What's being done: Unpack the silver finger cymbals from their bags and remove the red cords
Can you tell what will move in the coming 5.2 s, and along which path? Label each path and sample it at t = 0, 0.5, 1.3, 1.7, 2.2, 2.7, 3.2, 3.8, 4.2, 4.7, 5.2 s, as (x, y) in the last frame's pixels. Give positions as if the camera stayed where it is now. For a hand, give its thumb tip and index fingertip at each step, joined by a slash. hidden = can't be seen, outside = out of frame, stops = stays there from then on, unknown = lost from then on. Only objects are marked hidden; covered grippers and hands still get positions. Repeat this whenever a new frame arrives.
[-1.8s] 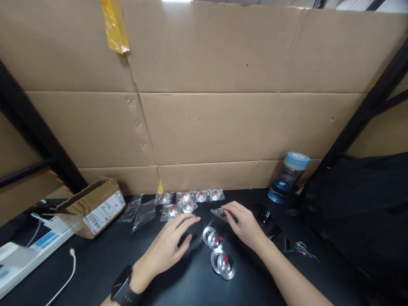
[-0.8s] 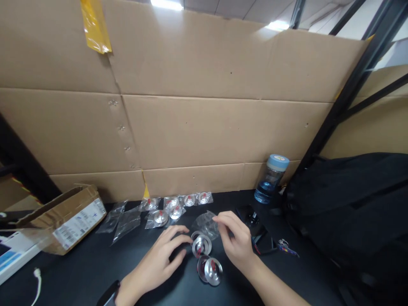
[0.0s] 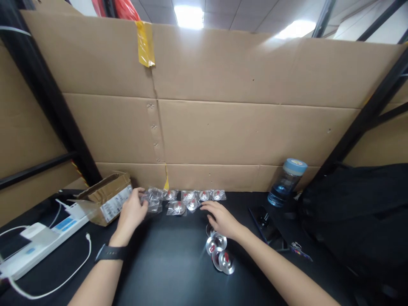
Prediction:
clear plastic bag: (192, 205) (196, 209) (207, 232) (211, 232) (209, 231) (150, 200) (149, 204) (147, 208) stops
clear plastic bag: (177, 208) (177, 208) (177, 208) (177, 208) (177, 208) (177, 208) (177, 208) (182, 207) (189, 204) (205, 224) (200, 212)
silver finger cymbal: (192, 205) (198, 210) (208, 234) (212, 233) (203, 240) stops
silver finger cymbal: (178, 208) (178, 208) (178, 208) (178, 208) (178, 208) (178, 208) (178, 208) (186, 206) (191, 205) (207, 226) (209, 233)
left hand: (147, 198)/(145, 189) (186, 216)/(191, 207) (211, 237)/(212, 232) (206, 228)/(210, 228) (206, 229)/(209, 227) (150, 195)/(148, 186) (156, 199)/(157, 189) (178, 212)/(184, 205) (185, 214)/(186, 200) (199, 237)/(206, 223) (195, 219)/(198, 221)
right hand: (209, 216)/(199, 210) (203, 210)/(197, 209) (217, 231)/(209, 230) (219, 234)/(211, 226) (213, 236)/(209, 222) (202, 230)/(196, 218) (186, 226)/(178, 207) (186, 212)/(176, 207) (196, 207)/(188, 205) (214, 217)/(204, 214) (209, 206)/(203, 202)

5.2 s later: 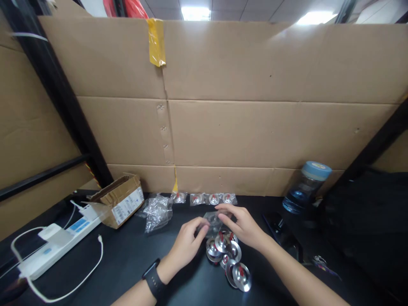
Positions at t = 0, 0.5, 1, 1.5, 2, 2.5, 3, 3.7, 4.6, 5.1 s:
clear plastic bag: (214, 220) (162, 200) (159, 212) (159, 212) (159, 212) hidden hidden hidden hidden hidden
clear plastic bag: (229, 199) (227, 202) (229, 224) (217, 231) (225, 231) (167, 201) (159, 201) (159, 201) hidden hidden
clear plastic bag: (215, 199) (215, 199) (215, 199) (215, 199) (215, 199) (213, 200) (211, 208) (221, 234) (164, 201) (165, 209)
clear plastic bag: (198, 199) (198, 199) (198, 199) (198, 199) (198, 199) (198, 199) (198, 199) (198, 199) (197, 199) (211, 219)
silver finger cymbal: (228, 199) (228, 202) (229, 224) (219, 235) (225, 239) hidden hidden hidden hidden hidden
silver finger cymbal: (215, 199) (215, 199) (215, 199) (215, 199) (215, 199) (213, 200) (215, 207) (222, 238) hidden hidden
silver finger cymbal: (198, 199) (198, 199) (198, 199) (198, 199) (198, 199) (198, 199) (198, 199) (198, 199) (199, 200) (212, 222)
left hand: (208, 226)/(210, 228) (155, 202)/(150, 192) (192, 219)/(197, 219) (208, 231)/(209, 235) (203, 238)/(214, 234) (162, 203)/(162, 190) (181, 206)/(183, 199) (216, 247)/(216, 227) (153, 201)/(151, 190) (202, 223)/(203, 214)
right hand: (222, 213)/(216, 208) (232, 206)/(226, 202) (231, 221)/(237, 231) (215, 227)/(216, 230) (226, 222)/(226, 227) (213, 207)/(207, 196) (218, 200)/(215, 204) (229, 227)/(218, 229) (203, 207)/(197, 202) (210, 222)/(211, 218)

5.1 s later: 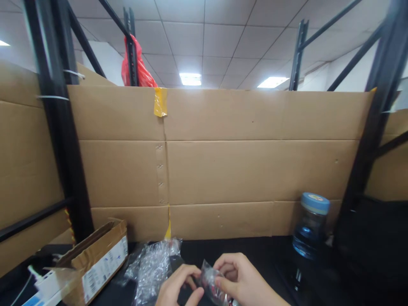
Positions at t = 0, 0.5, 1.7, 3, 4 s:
clear plastic bag: (213, 281) (235, 305) (229, 281) (162, 257) (165, 264)
clear plastic bag: (172, 247) hidden hidden (207, 245) (222, 300)
silver finger cymbal: hidden hidden hidden (206, 247) (223, 303)
silver finger cymbal: (215, 285) outside hidden hidden hidden
left hand: (201, 289)/(202, 272) outside/(222, 303) outside (164, 277)/(163, 260) (209, 296)/(202, 283)
right hand: (212, 286)/(212, 279) (241, 296)/(236, 302) (233, 265)/(232, 275) (210, 235)/(207, 238) (238, 291)/(238, 294)

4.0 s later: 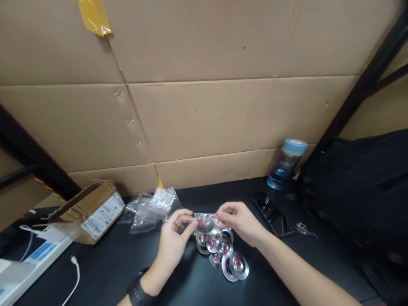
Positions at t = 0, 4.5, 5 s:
clear plastic bag: (206, 222) (161, 213) (161, 213)
silver finger cymbal: (205, 224) (185, 227) (185, 227)

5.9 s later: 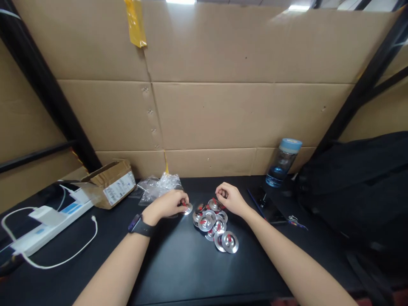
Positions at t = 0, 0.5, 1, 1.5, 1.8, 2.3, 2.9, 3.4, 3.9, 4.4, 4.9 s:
silver finger cymbal: (187, 208) (203, 197) (213, 205) (205, 197) (209, 196) (231, 194) (233, 195) hidden hidden hidden hidden
silver finger cymbal: hidden hidden hidden hidden hidden (215, 206) (214, 204) (224, 190) hidden hidden hidden
red cord: hidden hidden hidden hidden hidden hidden (206, 199) (198, 193) hidden hidden hidden
left hand: (186, 208)/(187, 208) (199, 197)/(203, 200) (207, 201)/(211, 204) (209, 198)/(211, 195) (205, 197)/(206, 200) (200, 203)/(201, 206) (207, 198)/(204, 201) (194, 197)/(197, 198) (193, 198)/(195, 200) (211, 203)/(210, 200) (207, 204)/(206, 206)
right hand: (219, 196)/(217, 196) (204, 210)/(206, 204) (205, 214)/(207, 202) (206, 207)/(210, 192) (210, 202)/(210, 189) (228, 199)/(226, 192) (207, 213)/(205, 194) (220, 198)/(219, 188) (217, 203)/(216, 200) (213, 195)/(213, 194) (206, 207)/(211, 201)

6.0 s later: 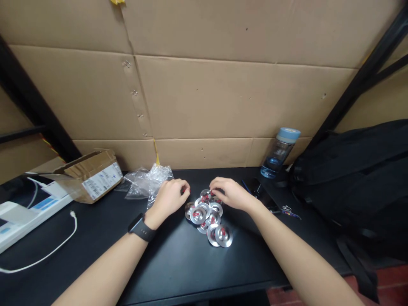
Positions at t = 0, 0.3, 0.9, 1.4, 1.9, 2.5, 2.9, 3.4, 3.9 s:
silver finger cymbal: (210, 196) (209, 187) (204, 191) (205, 191) (228, 184) (228, 186) hidden hidden hidden
silver finger cymbal: hidden hidden hidden hidden hidden (202, 205) (202, 186) (215, 181) (228, 185)
red cord: hidden hidden hidden hidden hidden (205, 198) (203, 185) (194, 188) (190, 189)
left hand: (188, 188)/(190, 191) (200, 190)/(205, 189) (202, 193)/(200, 195) (198, 191)/(197, 196) (189, 203)/(197, 198) (202, 200)/(204, 202) (196, 189)/(198, 188) (193, 189)/(190, 195) (202, 212)/(203, 212)
right hand: (213, 192)/(211, 194) (211, 183)/(209, 183) (203, 201)/(200, 184) (203, 201)/(200, 184) (228, 191)/(226, 181) (201, 215)/(200, 202) (203, 197)/(202, 178) (214, 190)/(210, 177) (228, 190)/(225, 182)

